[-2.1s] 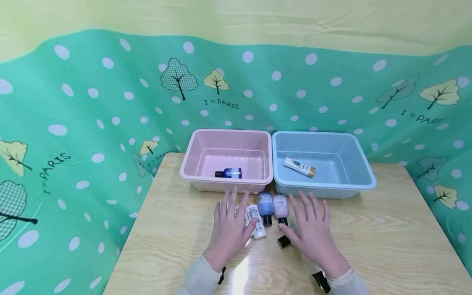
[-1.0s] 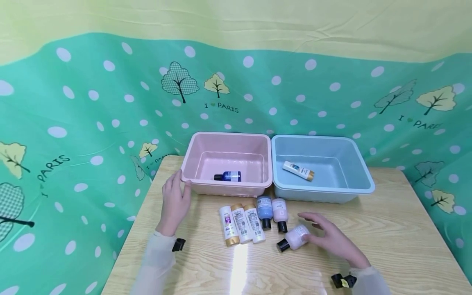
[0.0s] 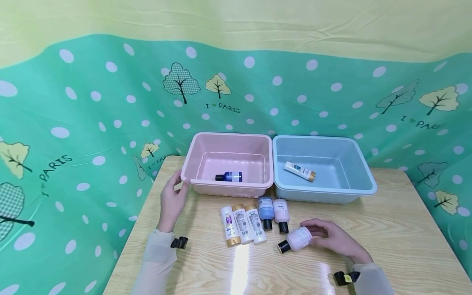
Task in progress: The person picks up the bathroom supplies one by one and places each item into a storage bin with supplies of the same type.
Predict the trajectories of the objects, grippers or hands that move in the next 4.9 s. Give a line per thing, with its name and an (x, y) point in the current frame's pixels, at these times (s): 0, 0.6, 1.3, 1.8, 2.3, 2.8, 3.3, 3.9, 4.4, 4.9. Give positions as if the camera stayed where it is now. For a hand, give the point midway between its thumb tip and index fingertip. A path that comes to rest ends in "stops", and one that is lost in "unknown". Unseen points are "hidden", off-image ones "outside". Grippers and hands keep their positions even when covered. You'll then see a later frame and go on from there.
pale pink bottle with black cap: (296, 240) (295, 239) (286, 197) (254, 144) (228, 135) (227, 148) (241, 164) stops
right hand: (303, 234) (306, 233) (301, 194) (271, 139) (240, 131) (234, 144) (237, 138) (253, 146) (278, 186) (288, 211)

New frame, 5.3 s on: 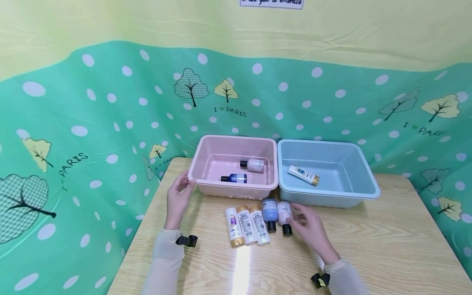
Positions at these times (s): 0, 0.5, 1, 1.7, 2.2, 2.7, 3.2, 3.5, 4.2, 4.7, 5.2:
pale pink bottle with black cap: (285, 216) (285, 217) (285, 217) (287, 220) (285, 216) (281, 200) (267, 160) (256, 141) (243, 153) (234, 167) (234, 167)
right hand: (288, 214) (286, 212) (287, 212) (289, 216) (287, 212) (284, 194) (270, 156) (258, 137) (240, 149) (241, 140) (254, 151)

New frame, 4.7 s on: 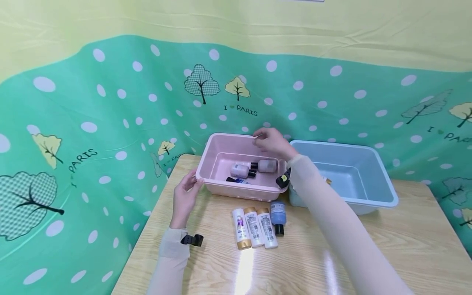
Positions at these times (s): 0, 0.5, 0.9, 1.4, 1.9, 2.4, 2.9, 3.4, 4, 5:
light blue bottle with black cap: (278, 216) (278, 216) (278, 216) (278, 216) (278, 216) (278, 217) (278, 218) (279, 221) (278, 222) (281, 165)
right hand: (251, 140) (265, 152) (279, 179) (283, 206) (281, 213) (279, 212) (281, 213) (281, 215) (279, 216) (283, 159)

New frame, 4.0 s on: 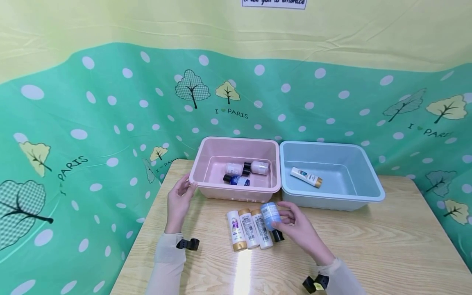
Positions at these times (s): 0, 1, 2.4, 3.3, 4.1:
light blue bottle with black cap: (271, 220) (272, 164) (244, 149) (246, 174) (246, 174)
right hand: (273, 215) (273, 158) (242, 144) (246, 139) (254, 134)

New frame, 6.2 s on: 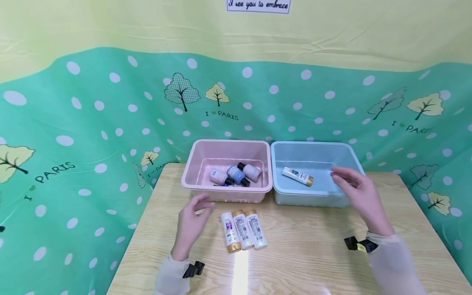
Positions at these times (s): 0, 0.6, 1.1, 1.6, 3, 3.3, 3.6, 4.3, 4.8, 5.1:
white bottle with purple label and gold cap: (231, 232) (231, 232) (231, 232) (231, 231) (229, 233) (231, 231) (238, 226) (264, 196) (281, 160) (294, 148)
left hand: (208, 201) (217, 211) (221, 216) (221, 221) (224, 226) (226, 224) (233, 219) (261, 189) (277, 152) (290, 140)
right hand: (332, 173) (356, 178) (369, 181) (373, 186) stops

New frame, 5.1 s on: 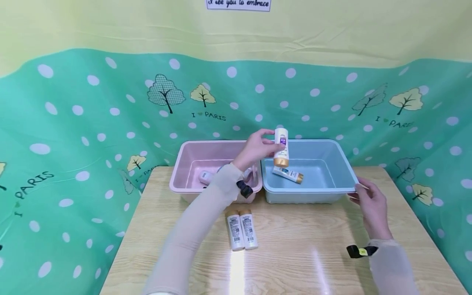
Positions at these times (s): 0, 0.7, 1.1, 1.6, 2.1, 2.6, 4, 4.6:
white bottle with purple label and gold cap: (281, 147) (295, 150) (294, 168) (290, 186) stops
left hand: (277, 139) (291, 143) (290, 146) (294, 141) (274, 153) (248, 182) (227, 227) (230, 227)

